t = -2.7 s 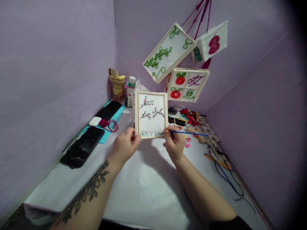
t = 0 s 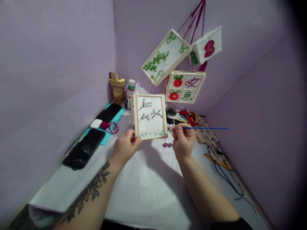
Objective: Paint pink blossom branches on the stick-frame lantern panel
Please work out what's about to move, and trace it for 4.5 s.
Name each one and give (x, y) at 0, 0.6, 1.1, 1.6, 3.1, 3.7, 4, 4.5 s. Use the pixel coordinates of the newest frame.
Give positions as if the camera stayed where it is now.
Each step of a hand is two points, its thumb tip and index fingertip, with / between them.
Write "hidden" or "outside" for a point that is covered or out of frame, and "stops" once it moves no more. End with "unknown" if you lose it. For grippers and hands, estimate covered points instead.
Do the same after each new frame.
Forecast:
thin blue paintbrush: (199, 128) (231, 149) (222, 146) (222, 147) (206, 141) (206, 141) (207, 142) (229, 138)
left hand: (138, 137)/(135, 137) (135, 133)/(133, 129) (135, 132)/(132, 119) (136, 133)/(136, 126) (138, 132)/(133, 123) (138, 132)/(135, 123) (138, 132)/(135, 124) (139, 135)/(138, 126)
right hand: (179, 126)/(177, 127) (211, 145)/(209, 143) (208, 142)/(205, 140) (210, 142)/(205, 140) (199, 141)/(196, 140) (198, 141)/(195, 140) (200, 141)/(198, 140) (216, 132)/(212, 127)

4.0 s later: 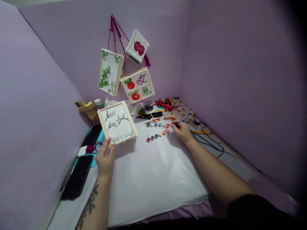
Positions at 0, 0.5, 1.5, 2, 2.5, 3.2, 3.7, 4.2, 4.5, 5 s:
thin blue paintbrush: (177, 123) (179, 115) (143, 123) stops
right hand: (172, 125)/(171, 125) (169, 115)/(166, 112) (133, 130)/(133, 132) (132, 131)/(133, 133) (134, 129)/(135, 131) (133, 131)/(133, 133) stops

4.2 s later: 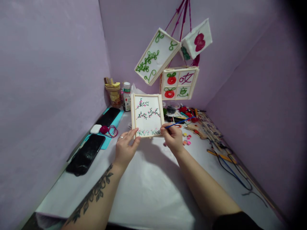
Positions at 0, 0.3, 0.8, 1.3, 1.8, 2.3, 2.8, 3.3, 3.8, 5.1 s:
thin blue paintbrush: (176, 123) (177, 123) (177, 124) (178, 123) (176, 123) (177, 123) (177, 123) (176, 123) (178, 124) (220, 133)
right hand: (162, 128)/(161, 131) (163, 128)/(161, 131) (161, 128)/(161, 131) (163, 128)/(162, 130) (162, 128)/(161, 130) (163, 128)/(161, 131) (164, 127)/(163, 130) (162, 129)/(161, 131) (164, 127)/(163, 130) (204, 134)/(205, 134)

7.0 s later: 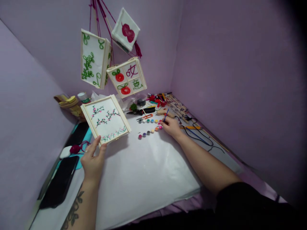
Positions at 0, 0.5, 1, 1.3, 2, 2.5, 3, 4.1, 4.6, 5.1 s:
thin blue paintbrush: (165, 118) (166, 117) (179, 115) (142, 114) (140, 122) (138, 123) (138, 121) (136, 121) (139, 121) (139, 121)
right hand: (161, 122)/(162, 124) (161, 122)/(162, 124) (170, 115)/(171, 115) (129, 119)/(129, 116) (128, 127)/(129, 126) (127, 127)/(127, 127) (127, 126)/(128, 127) (126, 127)/(126, 128) (128, 127)/(128, 128) (129, 126)/(129, 127)

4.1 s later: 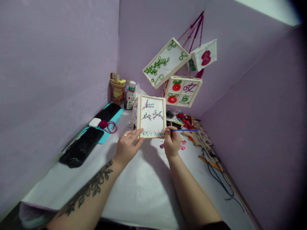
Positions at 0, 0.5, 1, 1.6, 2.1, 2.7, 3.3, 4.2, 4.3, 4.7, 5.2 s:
thin blue paintbrush: (181, 130) (183, 131) (183, 132) (179, 133) (180, 134) (182, 133) (180, 133) (211, 143) (218, 147) (199, 143) (189, 148)
right hand: (167, 130)/(165, 130) (169, 130)/(167, 131) (170, 130)/(168, 131) (167, 130)/(165, 130) (168, 131)/(166, 131) (169, 131)/(166, 131) (168, 130)/(165, 131) (192, 128)/(190, 125) (201, 128)/(200, 124) (186, 135)/(183, 131) (175, 139)/(173, 137)

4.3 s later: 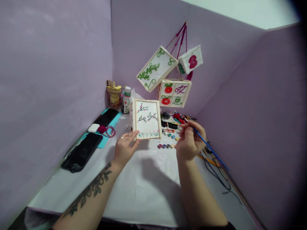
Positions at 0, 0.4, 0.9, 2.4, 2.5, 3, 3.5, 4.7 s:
thin blue paintbrush: (204, 142) (190, 140) (183, 146) hidden (180, 140) (172, 143) (169, 143) (176, 140)
right hand: (189, 127)/(188, 123) (178, 134)/(176, 131) (170, 138)/(168, 136) unknown

